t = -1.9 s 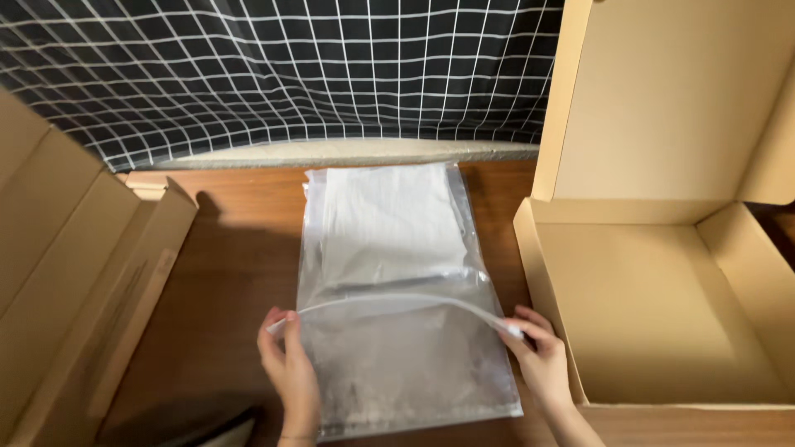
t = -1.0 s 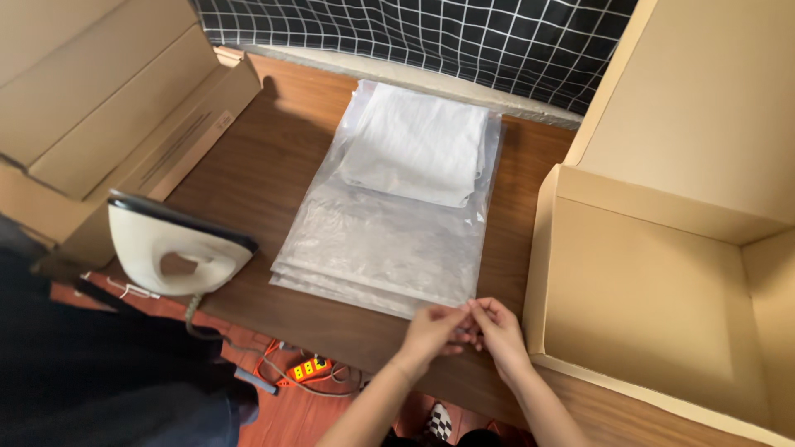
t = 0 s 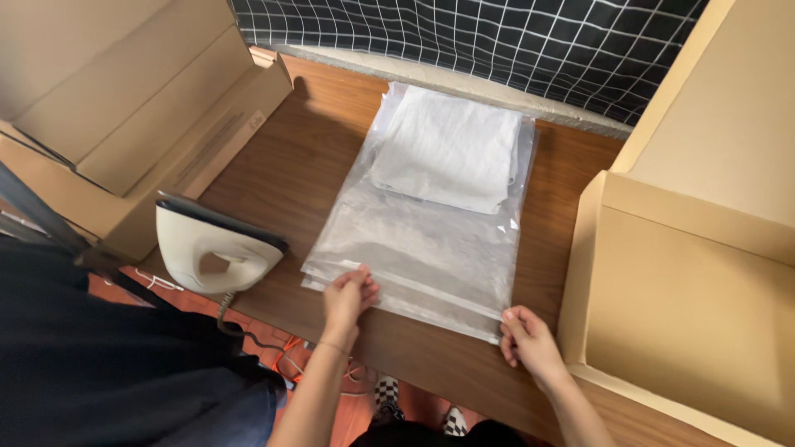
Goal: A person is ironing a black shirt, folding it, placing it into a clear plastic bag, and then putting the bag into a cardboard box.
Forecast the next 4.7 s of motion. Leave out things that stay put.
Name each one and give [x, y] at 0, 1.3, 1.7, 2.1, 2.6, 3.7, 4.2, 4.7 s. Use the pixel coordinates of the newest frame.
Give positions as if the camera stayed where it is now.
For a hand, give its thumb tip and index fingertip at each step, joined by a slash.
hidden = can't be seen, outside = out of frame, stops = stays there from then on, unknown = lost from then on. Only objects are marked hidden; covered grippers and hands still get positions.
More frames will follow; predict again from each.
clear plastic zip bag: [429, 214] [430, 219] [426, 216] [424, 213] [438, 206] [428, 173] stops
light gray collared shirt: [447, 151] [447, 151] [447, 151] [441, 157] [436, 200] [312, 368] [438, 183] [444, 210]
left hand: [362, 271]/[362, 279] [375, 274]/[390, 295] [435, 192]/[432, 206] [436, 167]/[435, 186] [433, 237]/[429, 232] outside/[285, 408] [404, 229]/[394, 214] [418, 238]/[410, 260]
right hand: [502, 317]/[506, 331] [412, 268]/[416, 272] [407, 266]/[414, 260] [463, 126]/[460, 119] [468, 138]/[470, 133] [440, 149]/[433, 128] [464, 146]/[451, 130] [462, 157]/[460, 138]

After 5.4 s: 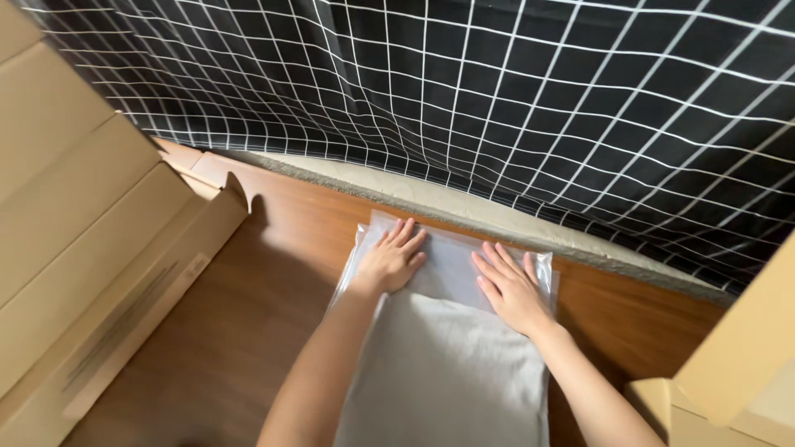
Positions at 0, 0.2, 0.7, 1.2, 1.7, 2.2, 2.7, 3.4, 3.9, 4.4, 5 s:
clear plastic zip bag: [447, 348] [440, 340] [437, 370] [437, 370] [443, 367] [433, 369] [428, 378] [416, 402] outside stops
light gray collared shirt: [447, 379] [447, 379] [447, 379] [447, 379] [447, 379] [447, 379] [447, 379] [447, 379] [444, 383] [432, 400] outside
left hand: [420, 258]/[423, 234] [397, 252]/[401, 227] [347, 285]/[332, 252] outside outside outside outside outside [347, 431]/[311, 403] [369, 446]/[351, 423] outside
right hand: [476, 282]/[469, 257] [489, 279]/[484, 252] [571, 262]/[569, 249] [410, 381]/[403, 368] outside outside outside outside [497, 441]/[542, 430] [469, 432]/[490, 409] outside

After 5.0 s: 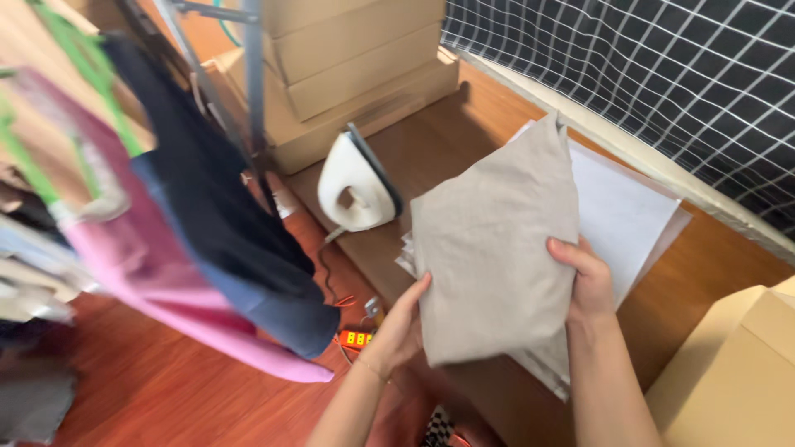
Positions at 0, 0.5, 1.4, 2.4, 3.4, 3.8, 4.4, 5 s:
light gray collared shirt: [494, 248] [383, 405] outside outside outside outside outside outside
silver wire hanger: hidden hidden hidden hidden hidden hidden [95, 171] [151, 189]
left hand: [432, 265]/[446, 282] [330, 444]/[336, 422] outside outside outside outside outside outside
right hand: [538, 238]/[534, 225] [420, 381]/[399, 344] outside outside [255, 311]/[271, 323] [230, 366]/[240, 370] [52, 164]/[76, 155] [123, 187]/[126, 180]

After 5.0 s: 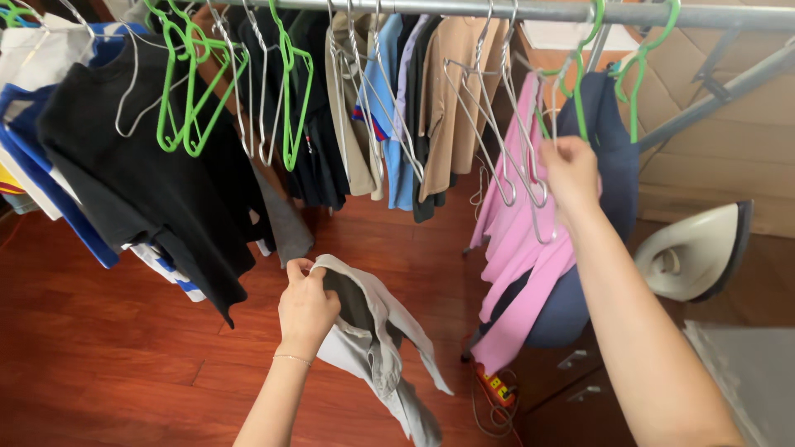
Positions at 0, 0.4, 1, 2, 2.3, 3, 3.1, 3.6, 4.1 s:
light gray collared shirt: [366, 341] [343, 370] [284, 371] [310, 404] [303, 411] [340, 382] [348, 375] [377, 392] [487, 378]
silver wire hanger: [549, 161] [488, 314] [345, 394] [329, 383] [308, 363] [328, 348] [331, 371] [387, 384] [479, 307]
left hand: [319, 300]/[320, 280] [301, 320]/[310, 298] [279, 353]/[294, 337] [277, 354]/[262, 356] [237, 358]/[230, 354] [254, 338]/[260, 335] [279, 341]/[285, 338] [324, 322]/[315, 311] [415, 311]/[412, 287]
right hand: [539, 152]/[539, 149] [516, 308]/[508, 291] [399, 416]/[382, 426] [395, 399]/[407, 373] [457, 340]/[462, 317] [413, 357]/[414, 326] [419, 354]/[418, 333] [451, 386]/[455, 397] [501, 334]/[490, 334]

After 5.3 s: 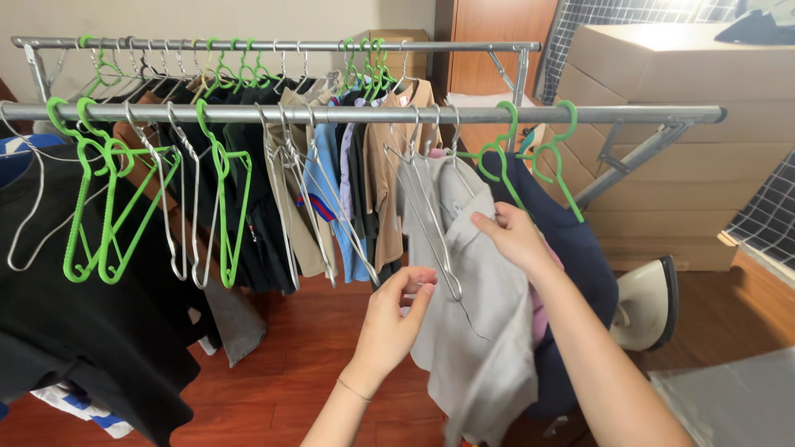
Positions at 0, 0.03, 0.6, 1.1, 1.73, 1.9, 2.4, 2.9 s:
light gray collared shirt: [478, 298] [475, 298] [442, 253] [442, 253] hidden hidden hidden hidden
silver wire hanger: [457, 189] [457, 189] [439, 175] hidden hidden hidden hidden hidden
left hand: [424, 290]/[434, 282] [423, 291]/[433, 283] [461, 383]/[470, 374] outside outside outside outside outside
right hand: [470, 218]/[489, 229] [468, 221]/[492, 234] [562, 388]/[558, 370] outside unknown

